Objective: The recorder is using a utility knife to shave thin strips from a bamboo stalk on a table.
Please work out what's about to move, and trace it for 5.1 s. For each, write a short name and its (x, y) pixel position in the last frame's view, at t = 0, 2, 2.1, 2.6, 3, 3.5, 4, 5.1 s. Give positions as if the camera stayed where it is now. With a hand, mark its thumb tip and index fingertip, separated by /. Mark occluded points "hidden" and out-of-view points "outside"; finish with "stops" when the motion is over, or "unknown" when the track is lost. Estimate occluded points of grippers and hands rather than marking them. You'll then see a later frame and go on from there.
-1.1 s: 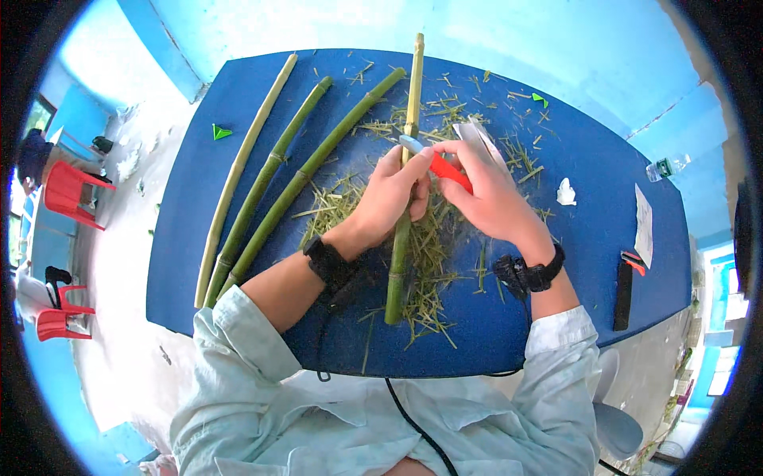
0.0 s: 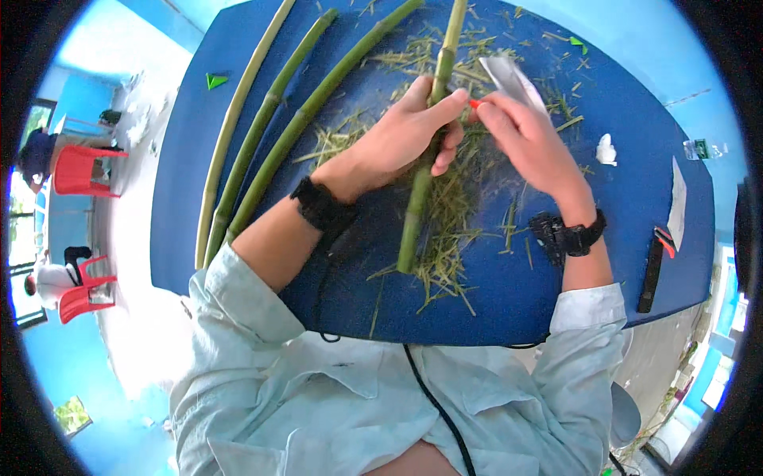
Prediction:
orange utility knife: (479, 107) (477, 118) (478, 116) (486, 91) (524, 77) (490, 120) (486, 122) (528, 86)
left hand: (462, 92)/(456, 110) (450, 95)/(440, 123) (450, 94)/(440, 122) (452, 91)/(441, 123) (459, 100)/(448, 131) (456, 121)/(452, 116) (459, 105)/(448, 130) (465, 109)/(456, 130)
right hand: (478, 112)/(476, 120) (465, 121)/(491, 133) (465, 119)/(491, 132) (470, 95)/(496, 108) (521, 64)/(518, 115) (483, 123)/(500, 142) (472, 126)/(488, 139) (527, 69)/(533, 119)

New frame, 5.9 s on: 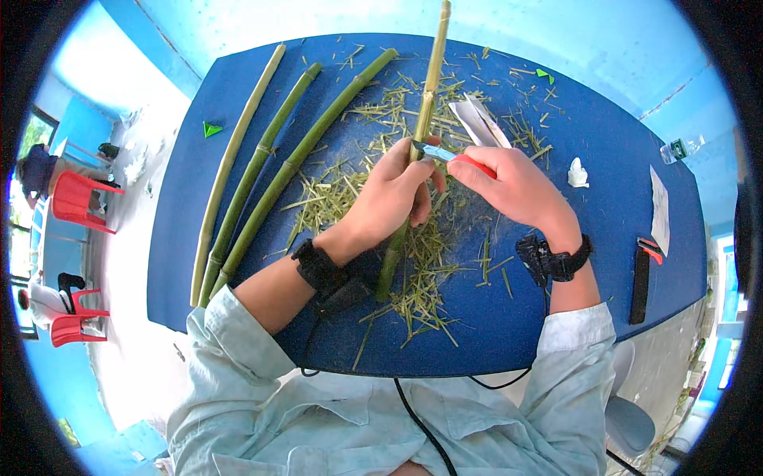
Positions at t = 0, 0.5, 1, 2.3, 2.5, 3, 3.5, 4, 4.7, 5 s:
partly shaved bamboo stalk: (417, 150) (420, 148) (414, 152) (418, 149) (415, 154) (413, 157) (408, 161) (413, 163) (409, 162) (414, 167)
left hand: (427, 160)/(433, 158) (430, 145)/(423, 166) (434, 147)/(426, 171) (431, 148)/(431, 159) (430, 148)/(424, 168) (442, 154)/(419, 179) (433, 146)/(417, 177) (437, 151)/(422, 177) (436, 149)/(424, 177) (438, 155)/(425, 178)
right hand: (451, 169)/(476, 184) (456, 162)/(471, 172) (453, 166)/(458, 172) (451, 162)/(468, 165) (448, 169)/(465, 171) (448, 172)/(473, 179) (443, 168)/(473, 175) (449, 174)/(472, 181) (446, 160)/(472, 167) (456, 160)/(475, 165)

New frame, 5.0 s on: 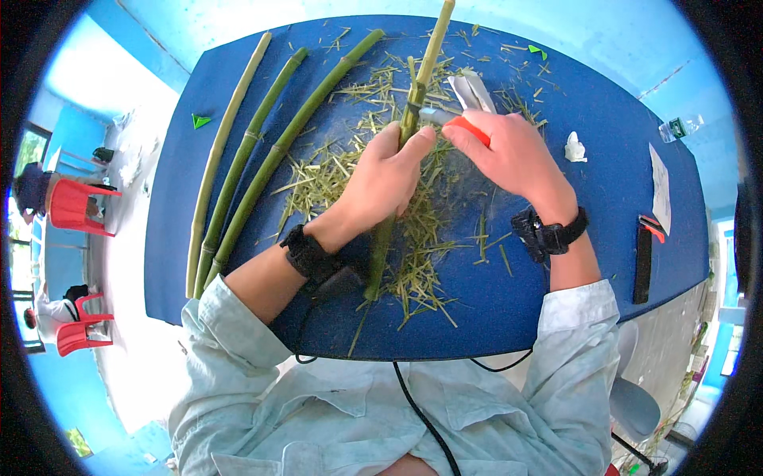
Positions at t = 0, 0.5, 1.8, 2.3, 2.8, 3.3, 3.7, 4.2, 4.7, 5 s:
orange utility knife: (460, 126) (454, 139) (495, 95) (460, 138) (452, 139) (456, 126) (463, 117) (471, 116) (457, 127) (453, 130)
left hand: (428, 129)/(416, 155) (430, 133)/(415, 158) (423, 126)/(414, 156) (430, 141)/(422, 150) (427, 131)/(420, 149) (427, 128)/(416, 155) (428, 131)/(418, 150) (414, 121)/(430, 139) (415, 134)/(419, 134) (426, 127)/(423, 142)
right hand: (447, 135)/(467, 140) (440, 149)/(469, 158) (491, 78)/(500, 129) (446, 147)/(466, 160) (438, 151)/(464, 161) (441, 133)/(454, 137) (448, 122)/(463, 123) (467, 97)/(471, 141) (442, 134)/(450, 135) (439, 138)/(447, 144)

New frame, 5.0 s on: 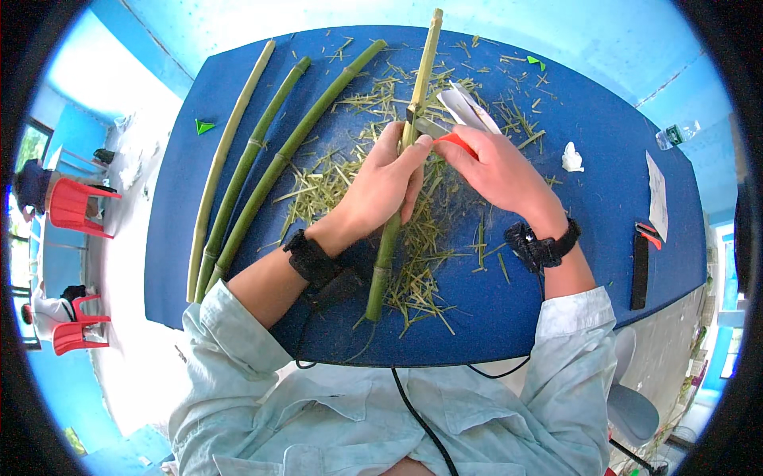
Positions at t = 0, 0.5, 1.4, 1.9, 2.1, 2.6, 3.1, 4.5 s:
left hand: (426, 137)/(423, 152) (420, 135)/(415, 157) (424, 135)/(413, 155) (421, 134)/(409, 163) (416, 133)/(412, 157) (417, 130)/(411, 159) (420, 136)/(408, 164) (426, 139)/(414, 169)
right hand: (439, 149)/(446, 154) (430, 150)/(450, 159) (438, 150)/(455, 166) (431, 151)/(454, 165) (427, 150)/(451, 160) (432, 151)/(453, 166) (434, 150)/(455, 169) (441, 158)/(471, 165)

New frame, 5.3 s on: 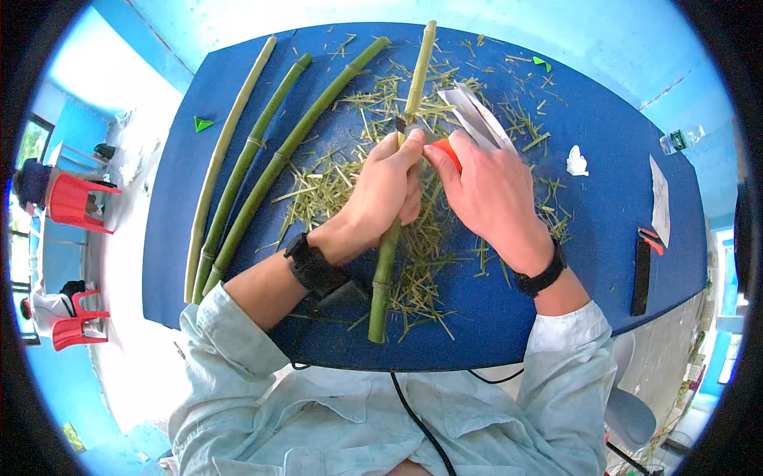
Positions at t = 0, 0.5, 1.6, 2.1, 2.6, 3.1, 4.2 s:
partly shaved bamboo stalk: (399, 178) (405, 170) (404, 168) (408, 166) (408, 168) (430, 179) (440, 182)
orange utility knife: (442, 148) (462, 144) (460, 144) (484, 155) (461, 147) (464, 133) (482, 126)
left hand: (417, 128)/(417, 155) (431, 141)/(419, 168) (419, 133)/(433, 154) (414, 135)/(437, 146) (417, 137)/(424, 150) (453, 159)/(447, 162) (454, 179)/(454, 170)
right hand: (431, 152)/(455, 158) (447, 152)/(474, 157) (445, 150)/(456, 155) (467, 131)/(478, 168) (445, 158)/(454, 157) (449, 143)/(460, 136) (460, 143)/(469, 156)

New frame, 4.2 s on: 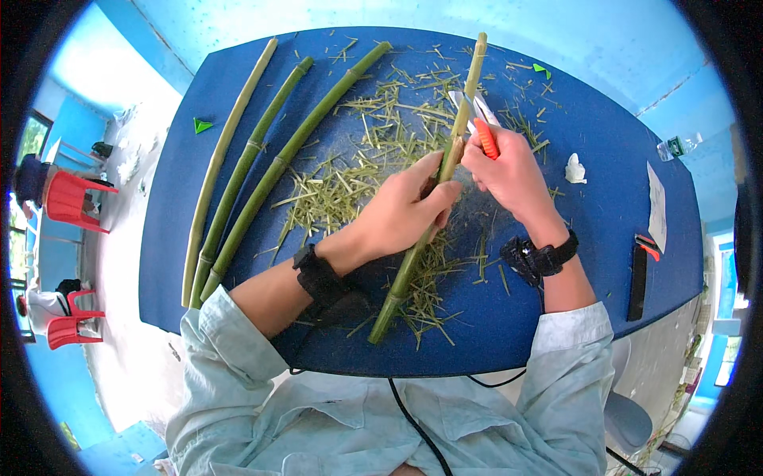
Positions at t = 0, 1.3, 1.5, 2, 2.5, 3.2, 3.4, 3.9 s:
partly shaved bamboo stalk: (440, 189) (435, 190) (423, 184) (408, 175) (422, 188) (411, 179) (404, 182) (404, 183)
orange utility knife: (483, 133) (483, 130) (483, 156) (468, 153) (465, 132) (465, 146) (456, 160) (456, 157)
left hand: (455, 186)/(454, 177) (452, 176)/(462, 171) (431, 163)/(447, 156) (428, 152)/(436, 164) (445, 160)/(438, 182) (432, 151)/(428, 150) (429, 160)/(421, 166) (435, 148)/(424, 171)
right hand: (461, 150)/(469, 163) (461, 140)/(460, 163) (462, 140)/(463, 164) (454, 161)/(469, 165) (450, 139)/(468, 146) (448, 151)/(462, 164) (445, 162)/(469, 181) (445, 161)/(457, 179)

